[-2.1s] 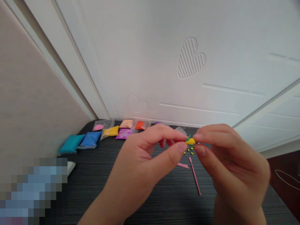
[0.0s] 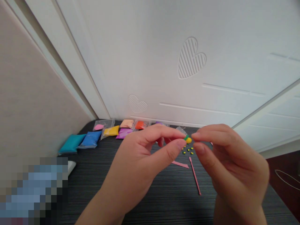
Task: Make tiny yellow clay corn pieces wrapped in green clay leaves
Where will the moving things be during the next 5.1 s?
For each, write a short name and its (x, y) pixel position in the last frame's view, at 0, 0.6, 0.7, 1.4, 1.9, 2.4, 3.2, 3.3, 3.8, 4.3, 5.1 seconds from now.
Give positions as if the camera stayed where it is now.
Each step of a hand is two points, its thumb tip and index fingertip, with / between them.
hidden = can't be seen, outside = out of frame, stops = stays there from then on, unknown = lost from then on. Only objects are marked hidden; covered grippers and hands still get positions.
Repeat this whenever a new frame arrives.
tiny yellow clay corn with green leaves: (188, 139) (190, 143) (190, 143) (192, 144) (193, 142) (195, 138) (199, 148) (200, 149) (199, 153) stops
left hand: (184, 142)/(189, 139) (185, 146)/(191, 141) (185, 146)/(191, 141) (183, 148)/(192, 141) (180, 149)/(194, 139) (181, 148)/(195, 137) (180, 150)/(193, 136) (180, 151)/(192, 138) (185, 155)/(195, 149) (185, 153)/(192, 148) (185, 158)/(197, 152)
right hand: (198, 146)/(194, 139) (195, 150)/(193, 142) (195, 150)/(193, 142) (196, 153)/(197, 142) (193, 153)/(195, 139) (194, 151)/(199, 136) unknown

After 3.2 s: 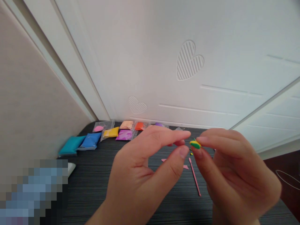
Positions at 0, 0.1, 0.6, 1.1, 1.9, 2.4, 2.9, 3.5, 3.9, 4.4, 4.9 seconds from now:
tiny yellow clay corn with green leaves: (197, 150) (198, 151) (196, 154) (195, 154) (196, 155) (195, 154) (195, 153) (172, 130) (182, 135) (181, 150) (179, 152)
left hand: (178, 152)/(191, 138) (179, 152)/(190, 140) (183, 157)/(192, 150) (183, 155)/(190, 150) (184, 160)/(194, 154) (183, 159)/(195, 154) (182, 158)/(195, 152) (168, 133)/(169, 126) (179, 136)/(179, 133) (179, 151)/(180, 150) (175, 155)/(179, 151)

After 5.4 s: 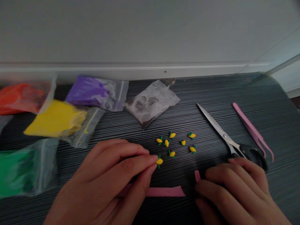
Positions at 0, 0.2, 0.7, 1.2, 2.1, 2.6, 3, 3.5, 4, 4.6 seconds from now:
flat pink plastic clay knife: (155, 192) (155, 192) (155, 192) (155, 192) (155, 192) (155, 192) (155, 192) (149, 199) (151, 201) (151, 201)
left hand: (146, 173)/(156, 162) (148, 173)/(158, 164) (148, 175)/(159, 163) (147, 170)/(158, 160) (147, 167)/(153, 155) (149, 168)/(153, 161) (150, 171)/(152, 164) (143, 152)/(147, 141) (153, 143)/(158, 136) (158, 144)/(161, 139)
right hand: (205, 193)/(196, 187) (209, 192)/(199, 185) (212, 189)/(204, 177) (216, 184)/(207, 166) (218, 184)/(207, 169) (219, 187)/(207, 170) (221, 187)/(208, 171) (221, 189)/(209, 173) (222, 201)/(210, 178) (277, 166)/(273, 145)

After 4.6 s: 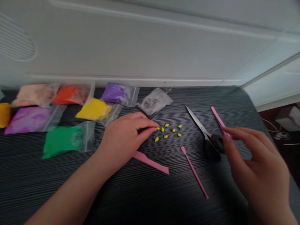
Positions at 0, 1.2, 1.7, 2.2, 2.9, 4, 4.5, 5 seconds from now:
zip bag of bright yellow clay: (98, 111) (98, 111) (98, 111) (98, 111) (98, 111) hidden hidden (17, 155)
left hand: (156, 128)/(158, 127) (151, 134)/(156, 131) outside/(118, 190) unknown

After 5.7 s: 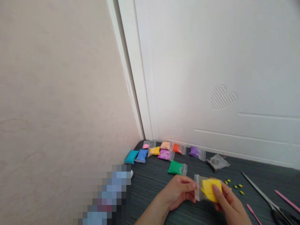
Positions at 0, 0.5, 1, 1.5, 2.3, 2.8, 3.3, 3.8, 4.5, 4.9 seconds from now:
zip bag of bright yellow clay: (209, 189) (205, 188) (204, 189) (204, 188) (203, 188) (202, 189) (201, 181) (198, 175) stops
left hand: (194, 185)/(197, 190) (192, 183)/(197, 189) (193, 183)/(195, 187) (193, 182)/(196, 187) (196, 189)/(196, 193) (196, 189)/(194, 194) (193, 181)/(192, 186) (199, 186)/(198, 190) (202, 189)/(203, 195) (203, 190)/(202, 198)
right hand: (213, 186)/(209, 183) (212, 183)/(208, 189) (211, 183)/(208, 188) (211, 182)/(207, 188) (210, 184)/(208, 188) (208, 185)/(205, 188) (211, 188)/(213, 175) (203, 195)/(200, 189) (206, 194)/(203, 193) (207, 194)/(204, 194)

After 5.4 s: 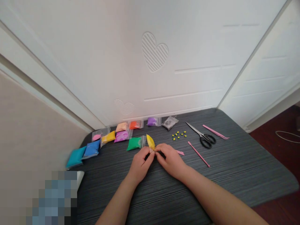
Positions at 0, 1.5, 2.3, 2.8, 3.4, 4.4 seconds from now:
zip bag of bright yellow clay: (151, 143) (152, 144) (154, 142) (153, 142) (154, 148) (154, 153)
left hand: (154, 153)/(154, 158) (157, 155)/(159, 157) (157, 155)/(159, 158) (157, 156)/(159, 158) (157, 156)/(154, 141) (155, 156)/(156, 148)
right hand: (158, 154)/(155, 153) (159, 154)/(158, 154) (159, 153)/(157, 153) (160, 152)/(159, 152) (161, 148)/(162, 150) (159, 154)/(157, 152)

